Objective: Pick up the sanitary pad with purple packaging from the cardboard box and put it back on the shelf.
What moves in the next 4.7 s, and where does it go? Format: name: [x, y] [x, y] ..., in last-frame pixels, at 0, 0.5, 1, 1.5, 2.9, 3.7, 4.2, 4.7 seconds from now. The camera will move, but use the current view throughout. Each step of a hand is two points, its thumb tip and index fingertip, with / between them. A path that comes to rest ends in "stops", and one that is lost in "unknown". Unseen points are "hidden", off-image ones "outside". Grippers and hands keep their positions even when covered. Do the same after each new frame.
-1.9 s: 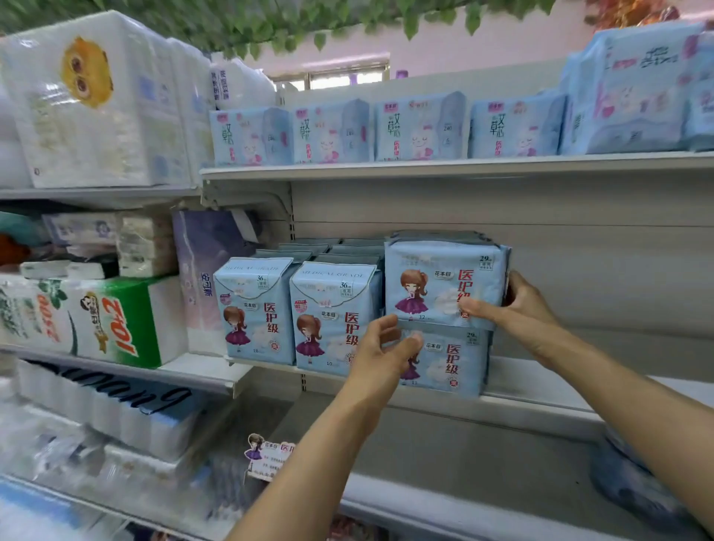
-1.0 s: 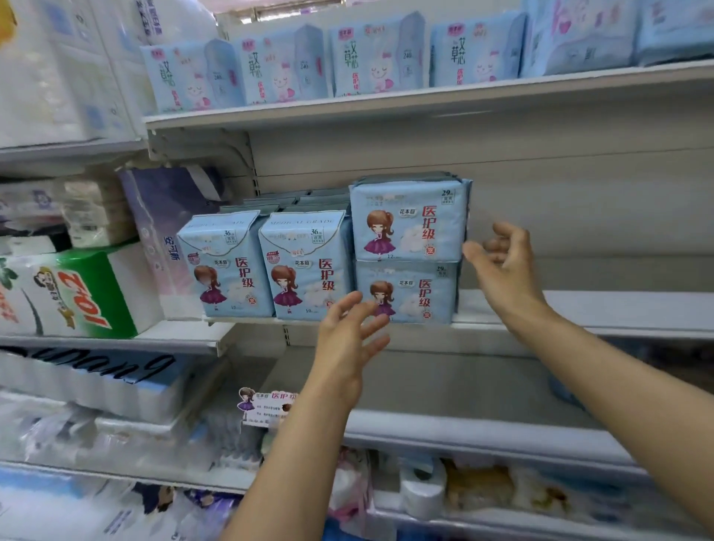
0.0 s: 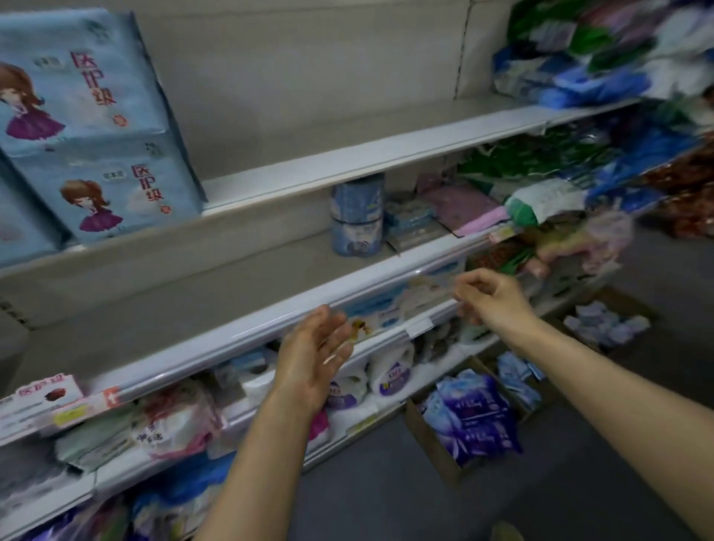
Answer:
purple sanitary pad pouch with rabbit: [474, 399] [474, 399] [474, 399] [474, 401] [542, 294] [538, 227] [499, 194] [436, 96]
purple sanitary pad pouch with rabbit: [489, 437] [489, 437] [489, 437] [493, 440] [485, 336] [522, 294] [521, 279] [417, 214]
left hand: [330, 312]/[335, 306] [470, 334]/[474, 334] [475, 396]/[478, 397] [472, 441]/[467, 442] [457, 319]/[455, 311] [499, 218]/[490, 231] [434, 214]/[440, 216] [345, 204]/[338, 191]
right hand: [459, 287]/[453, 284] [539, 314]/[535, 314] [534, 395]/[532, 393] [516, 430]/[503, 409] [542, 260]/[542, 259] [523, 170]/[523, 168] [543, 200]/[495, 208] [446, 130]/[442, 123]

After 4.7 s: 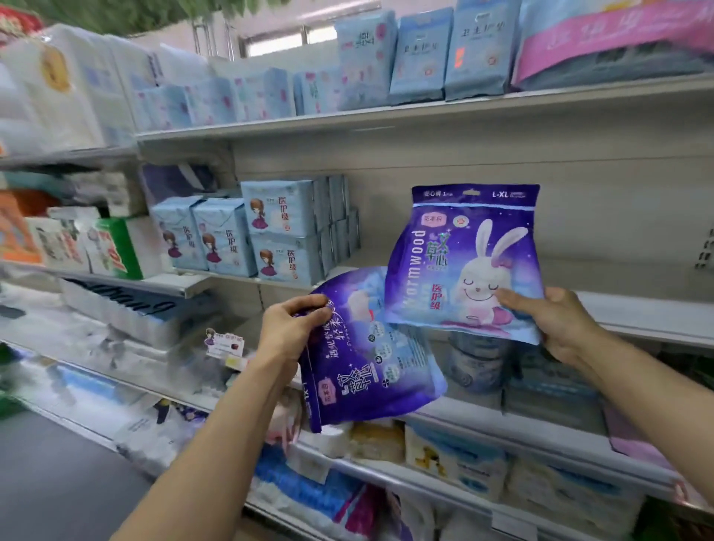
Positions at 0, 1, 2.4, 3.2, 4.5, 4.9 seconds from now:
purple sanitary pad pouch with rabbit: [466, 263] [437, 225] [401, 173] stops
purple sanitary pad pouch with rabbit: [368, 351] [367, 298] [417, 256] [425, 225] [395, 214] [394, 213]
left hand: [332, 316]/[328, 305] [342, 270]/[343, 266] [377, 245]/[382, 237] [396, 220]/[395, 213] [388, 241]/[387, 231] [388, 236]/[387, 230]
right hand: [496, 296]/[499, 288] [452, 251]/[462, 246] [445, 216]/[443, 217] [452, 246]/[451, 217] [413, 244]/[418, 237] [408, 239]/[423, 238]

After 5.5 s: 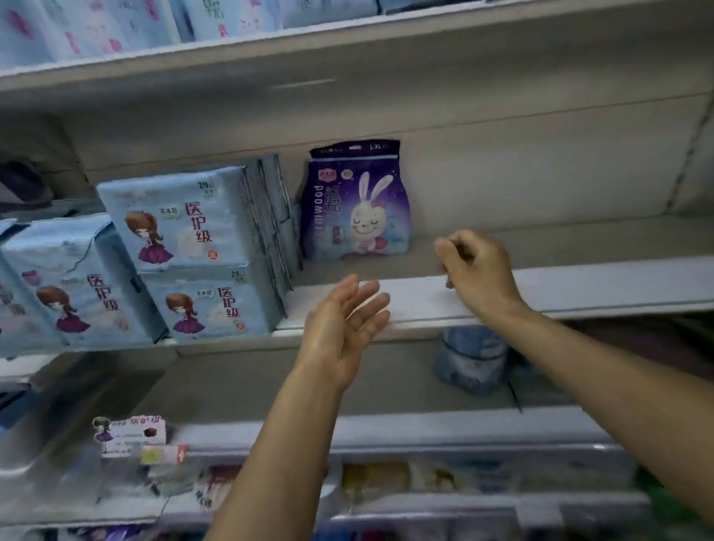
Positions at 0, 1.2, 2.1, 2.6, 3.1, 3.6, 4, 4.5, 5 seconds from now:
left hand: [358, 284]/[365, 277] outside outside outside outside outside outside outside [579, 539]/[575, 533]
right hand: [438, 236]/[443, 262] outside outside outside outside outside outside outside [711, 475]/[690, 477]

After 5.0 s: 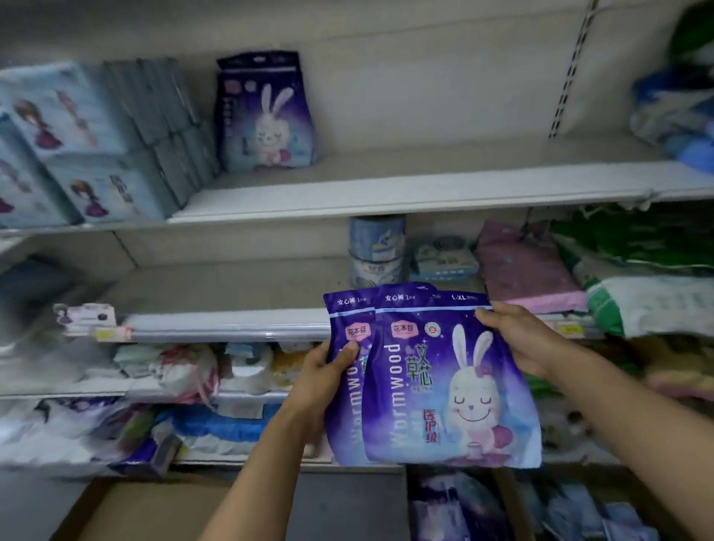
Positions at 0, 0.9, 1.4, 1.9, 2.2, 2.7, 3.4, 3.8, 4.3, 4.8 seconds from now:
purple sanitary pad pouch with rabbit: [348, 379] [284, 315] [177, 274] [165, 265] [187, 257] [216, 229] [229, 209] [241, 201] [256, 154] [253, 119]
purple sanitary pad pouch with rabbit: [448, 377] [427, 294] [202, 232] [118, 159] [171, 95] [199, 101] [212, 86] [129, 29] [129, 29] hidden
left hand: [359, 345]/[365, 346] [316, 296]/[301, 282] [191, 251]/[197, 251] [107, 232]/[122, 238] [122, 233]/[138, 243] [162, 202]/[176, 214] [173, 183]/[187, 196] [178, 176]/[191, 185] [179, 148]/[188, 152] [211, 161]/[209, 159]
right hand: [476, 313]/[464, 316] [425, 257]/[415, 263] [301, 258]/[308, 252] [281, 187]/[283, 185] [309, 135]/[312, 131] [290, 143]/[300, 133] [282, 135]/[299, 128] [261, 102]/[278, 136] [271, 154]/[271, 150] [266, 141]/[273, 126]

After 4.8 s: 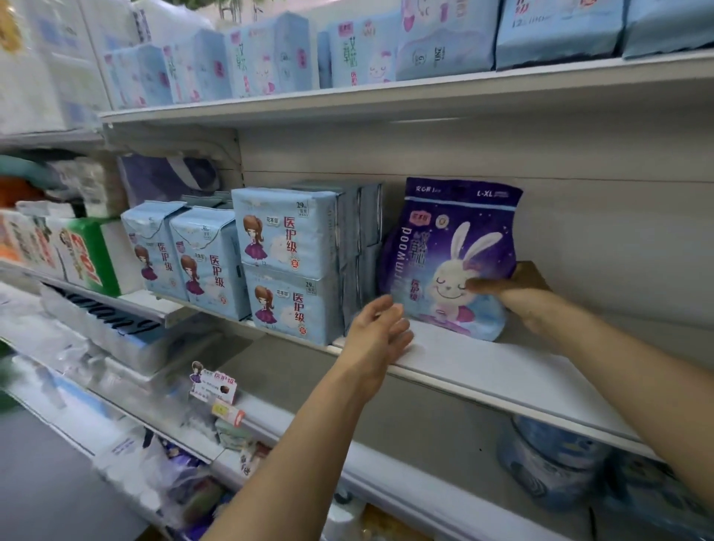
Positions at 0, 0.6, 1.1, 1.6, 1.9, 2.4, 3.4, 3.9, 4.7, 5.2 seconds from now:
left hand: [402, 307]/[397, 299] [435, 295]/[435, 290] [397, 373]/[406, 364] outside outside outside outside outside outside outside
right hand: [464, 289]/[472, 270] [475, 276]/[520, 254] [490, 342]/[502, 332] outside outside outside outside outside outside outside

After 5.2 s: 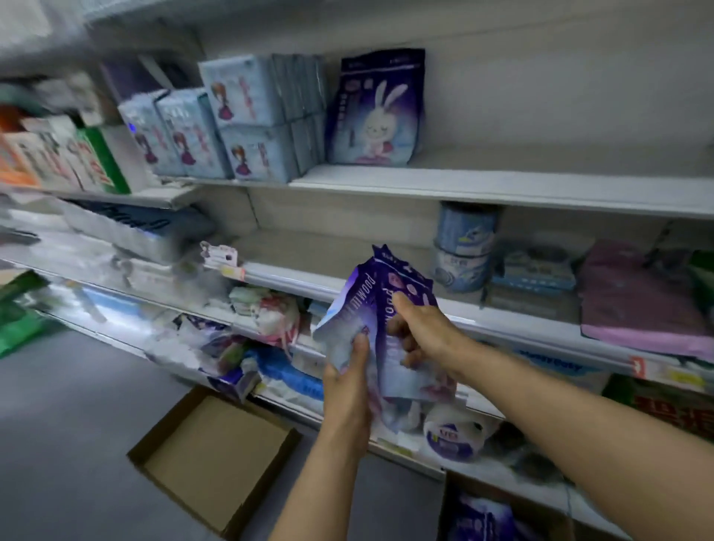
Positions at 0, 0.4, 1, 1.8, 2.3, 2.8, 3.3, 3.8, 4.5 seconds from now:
purple sanitary pad pouch with rabbit: [348, 323] [256, 301] [206, 241] [283, 207] [306, 199] [305, 187] [323, 150] [359, 114] [350, 113]
purple sanitary pad pouch with rabbit: [407, 323] [336, 280] [295, 222] [381, 100] [375, 107] [372, 109] [362, 45] stops
left hand: [365, 333]/[368, 329] [297, 312]/[304, 313] [247, 255]/[257, 248] [265, 208]/[283, 213] [285, 201]/[303, 205] [278, 191]/[299, 198] [301, 156]/[327, 174] [326, 156]/[331, 164] [323, 133]/[338, 153]
right hand: [391, 296]/[385, 331] [327, 303]/[299, 297] [326, 243]/[334, 250] [396, 145]/[408, 130] [380, 149]/[398, 142] [387, 140]/[421, 135] [337, 168]/[341, 159] [377, 134]/[381, 124] [380, 142]/[407, 125]

